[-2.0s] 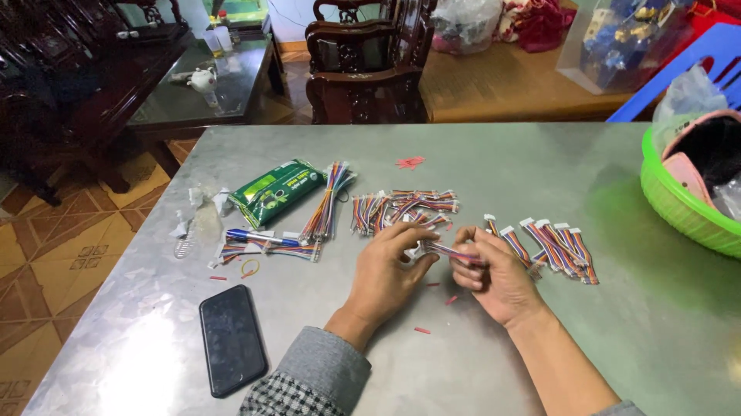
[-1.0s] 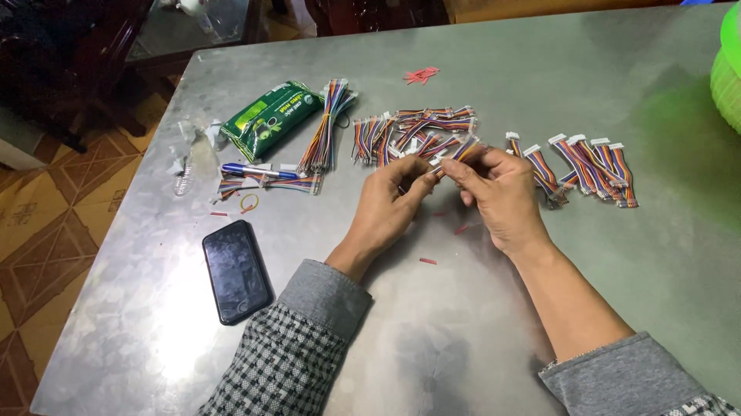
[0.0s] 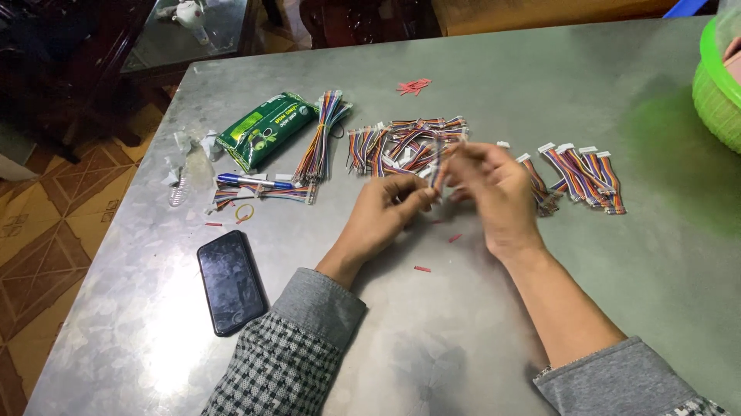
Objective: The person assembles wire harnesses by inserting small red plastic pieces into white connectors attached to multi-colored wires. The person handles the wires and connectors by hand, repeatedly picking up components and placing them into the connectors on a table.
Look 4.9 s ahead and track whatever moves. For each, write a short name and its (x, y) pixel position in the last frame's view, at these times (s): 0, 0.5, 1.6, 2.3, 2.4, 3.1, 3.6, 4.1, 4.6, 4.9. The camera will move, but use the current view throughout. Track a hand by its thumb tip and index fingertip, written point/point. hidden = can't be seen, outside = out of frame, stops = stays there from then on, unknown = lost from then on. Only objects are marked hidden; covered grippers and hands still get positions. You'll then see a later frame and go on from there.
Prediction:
multi-colored wire harness: (439, 168) (466, 175) (455, 167) (449, 169) stops
left hand: (433, 192)/(434, 197) (419, 201)/(425, 192) (421, 176)/(425, 161) (417, 175)/(423, 159) (418, 177)/(424, 160) (417, 180)/(425, 168) (430, 179)/(432, 174) (426, 188)/(431, 165) (425, 187)/(431, 168) (429, 180)/(432, 172)
right hand: (449, 147)/(450, 150) (450, 164)/(458, 163) (435, 181)/(447, 176) (431, 181)/(439, 175) (432, 182)/(438, 177) (432, 184)/(436, 184) (434, 183)/(442, 177) (437, 190)/(443, 184) (434, 189)/(439, 186) (431, 187)/(444, 180)

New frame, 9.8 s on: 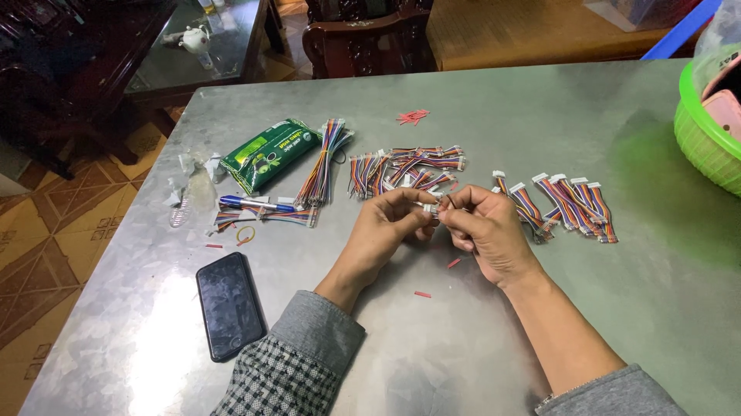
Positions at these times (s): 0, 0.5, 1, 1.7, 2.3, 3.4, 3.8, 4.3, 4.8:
multi-colored wire harness: (447, 203) (448, 204) (443, 208) (449, 205) (457, 226) (455, 228) (455, 228) (444, 204) (447, 204)

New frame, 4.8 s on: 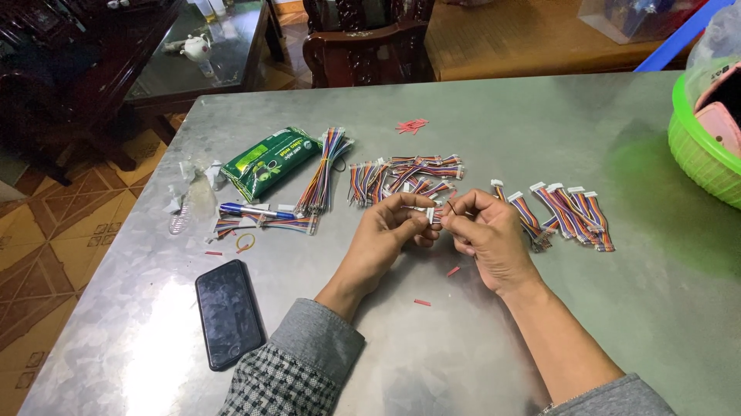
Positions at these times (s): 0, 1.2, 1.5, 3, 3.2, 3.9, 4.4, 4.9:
multi-colored wire harness: (447, 213) (447, 219) (445, 219) (551, 205) stops
left hand: (425, 220)/(432, 203) (425, 225)/(433, 209) (426, 225)/(433, 209) (400, 227)/(404, 214) (397, 223)/(401, 211) (406, 227)/(422, 217) (423, 233)/(437, 211) (434, 221)/(436, 222)
right hand: (440, 219)/(454, 219) (440, 222)/(450, 222) (437, 225)/(446, 223) (459, 218)/(446, 203) (466, 211)/(453, 199) (461, 211)/(454, 201) (456, 210)/(451, 210) (439, 211)/(441, 206)

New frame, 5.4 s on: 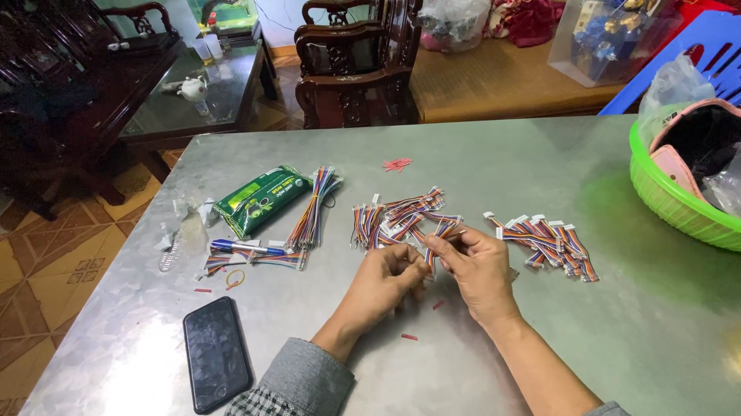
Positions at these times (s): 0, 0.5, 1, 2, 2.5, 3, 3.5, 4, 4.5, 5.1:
multi-colored wire harness: (437, 240) (419, 236) (451, 245) (443, 235) (436, 243) (427, 242) (432, 238) (434, 240) (427, 244) (435, 239)
small white connector: hidden hidden (421, 261) (408, 242) (409, 243) (409, 244) (415, 249) (412, 245) (408, 246) (418, 250)
left hand: (426, 269)/(427, 274) (412, 252)/(415, 255) (417, 283)/(417, 274) (405, 239)/(409, 234) (403, 241)/(411, 229) (406, 244)/(414, 231) (411, 246)/(416, 239) (411, 253)/(416, 232) (406, 253)/(413, 235) (413, 248)/(417, 240)
right hand: (429, 237)/(433, 239) (425, 227)/(430, 227) (436, 230)/(440, 231) (422, 244)/(428, 239) (416, 253)/(420, 247) (417, 256)/(419, 249) (421, 249)/(426, 245) (422, 253)/(426, 248) (419, 259)/(423, 255) (421, 249)/(427, 245)

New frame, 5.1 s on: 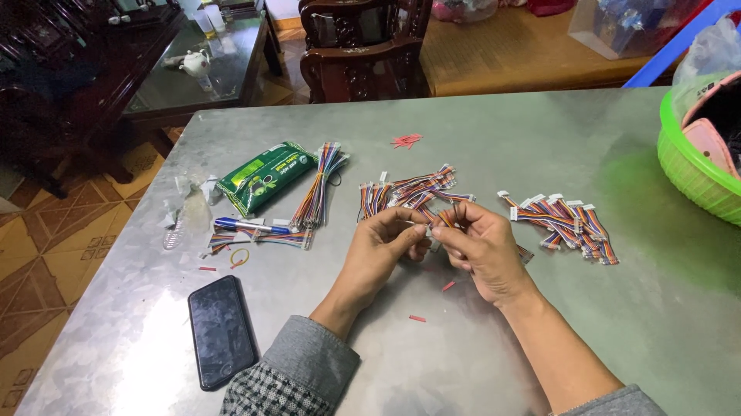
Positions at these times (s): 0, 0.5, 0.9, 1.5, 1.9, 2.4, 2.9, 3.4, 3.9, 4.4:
right hand: (431, 229)/(437, 225) (431, 234)/(439, 229) (425, 236)/(433, 233) (435, 233)/(442, 227) (435, 237)/(444, 231) (427, 238)/(437, 235) (431, 231)/(445, 227) (433, 236)/(445, 233) (430, 233)/(442, 231) (422, 243)/(433, 239)

